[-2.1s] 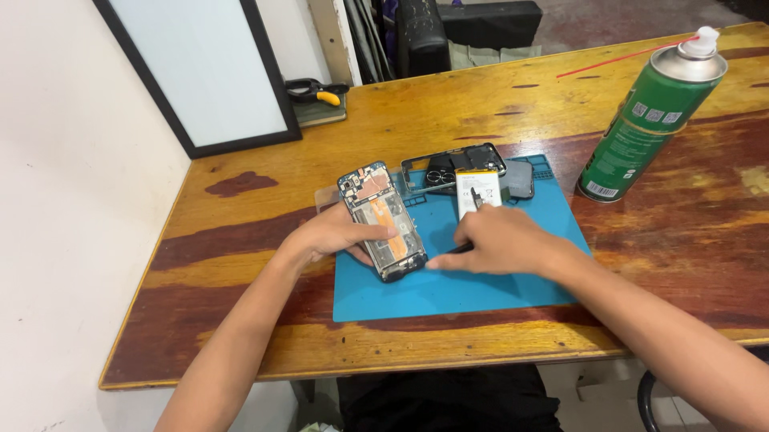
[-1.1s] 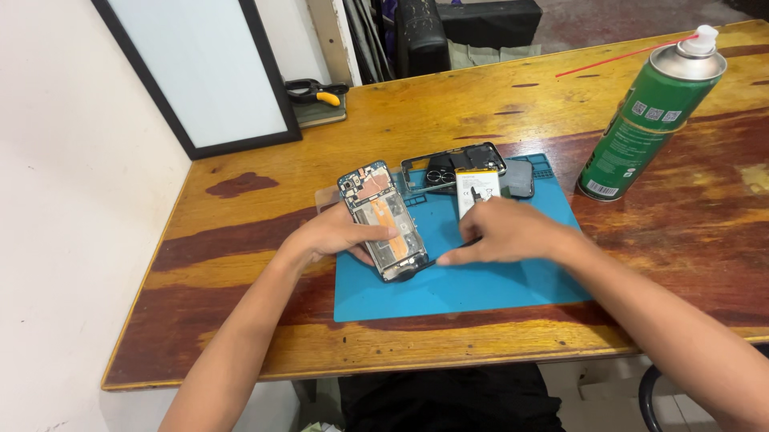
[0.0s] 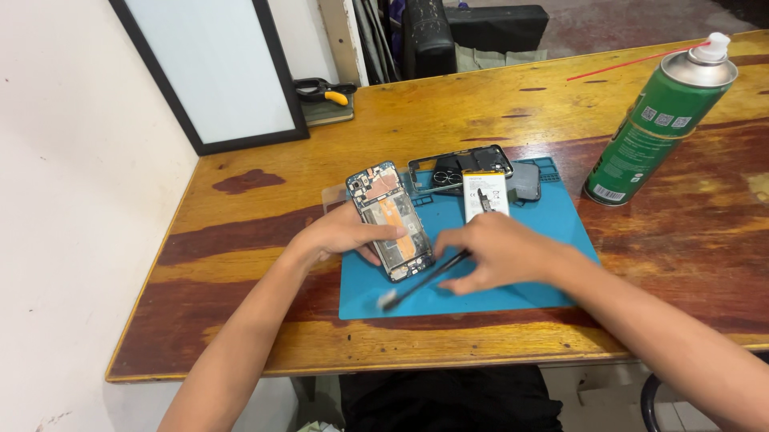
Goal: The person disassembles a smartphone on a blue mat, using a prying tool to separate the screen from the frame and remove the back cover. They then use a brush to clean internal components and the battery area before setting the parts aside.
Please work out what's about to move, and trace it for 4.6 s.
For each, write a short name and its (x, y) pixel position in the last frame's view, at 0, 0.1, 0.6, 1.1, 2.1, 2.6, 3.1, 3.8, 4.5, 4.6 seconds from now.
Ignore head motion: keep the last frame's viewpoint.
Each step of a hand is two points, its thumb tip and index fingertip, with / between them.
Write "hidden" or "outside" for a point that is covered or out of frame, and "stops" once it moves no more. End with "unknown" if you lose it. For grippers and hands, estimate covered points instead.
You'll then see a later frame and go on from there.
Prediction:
black cleaning brush: (430, 277) (416, 295) (409, 309) (414, 314) (423, 282) (415, 307) (420, 301) (417, 306) (414, 308) (412, 310)
right hand: (451, 287)/(445, 258) (437, 286)/(426, 263) (440, 276)/(425, 259) (440, 276)/(422, 260) (442, 271)/(433, 262) (441, 286)/(437, 273) (440, 278)/(444, 267) (441, 277)/(450, 272) (441, 280)/(444, 273) (441, 278)/(446, 276)

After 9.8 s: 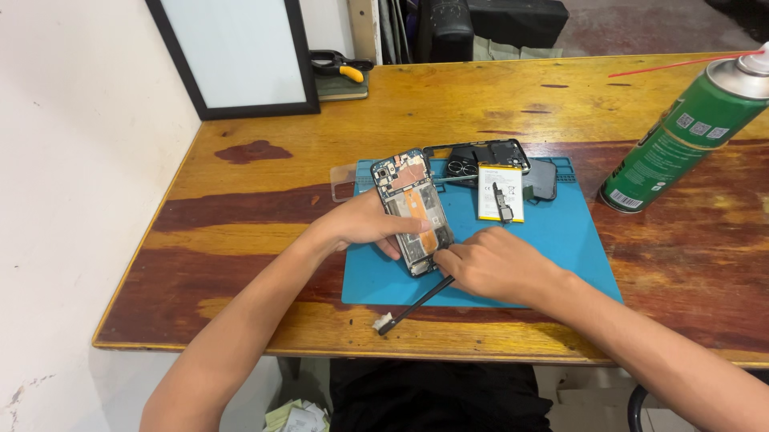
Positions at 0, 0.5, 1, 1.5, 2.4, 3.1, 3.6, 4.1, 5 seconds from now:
opened smartphone chassis: (412, 211) (412, 211) (413, 211) (413, 211) (413, 211) (411, 211) (410, 211) (394, 161) (401, 169)
black cleaning brush: (425, 298) (421, 298) (421, 296) (427, 294) (430, 290) (426, 288) (441, 261) (483, 159) (480, 170)
left hand: (428, 226)/(428, 216) (427, 225)/(428, 215) (427, 225)/(428, 214) (428, 224)/(429, 214) (427, 226)/(427, 216) (427, 225)/(426, 214) (427, 226)/(426, 217) (412, 168)/(410, 157) (424, 177)/(424, 167)
right hand: (448, 272)/(458, 266) (459, 269)/(460, 266) (450, 275)/(451, 261) (453, 289)/(446, 266) (449, 280)/(438, 265) (458, 275)/(441, 261) (458, 268)/(452, 252) (474, 193)/(475, 180) (467, 197)/(458, 199)

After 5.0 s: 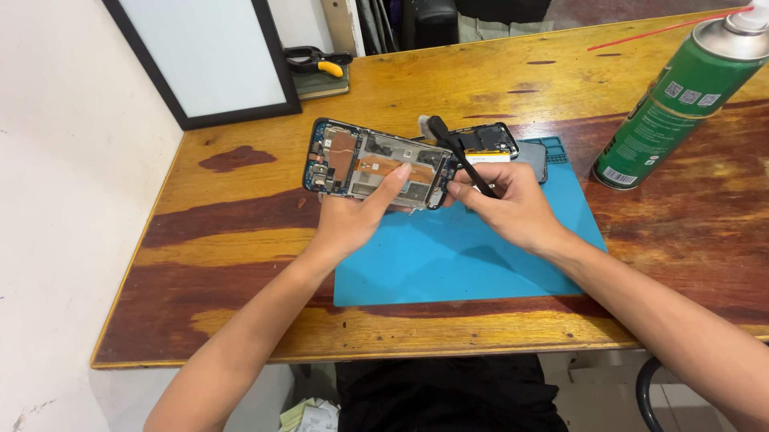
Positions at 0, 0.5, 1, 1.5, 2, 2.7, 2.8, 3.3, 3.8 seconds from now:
opened smartphone chassis: (380, 166) (385, 176) (399, 204) (420, 241) (406, 218) (394, 199) (395, 200) (402, 209) (379, 187)
black cleaning brush: (464, 160) (458, 158) (450, 171) (432, 200) (442, 195) (453, 182) (458, 169) (456, 161) (439, 202)
left hand: (403, 172)/(405, 161) (413, 178)/(416, 171) (441, 214)/(436, 175) (453, 256)/(449, 197) (446, 230)/(435, 169) (430, 206)/(421, 149) (432, 206)/(423, 151) (435, 213)/(434, 164) (410, 198)/(408, 151)
right hand: (453, 188)/(444, 192) (453, 186)/(445, 189) (451, 192)/(446, 190) (452, 215)/(452, 200) (456, 199)/(455, 184) (461, 188)/(453, 170) (460, 184)/(455, 172) (457, 181)/(454, 180) (455, 210)/(444, 195)

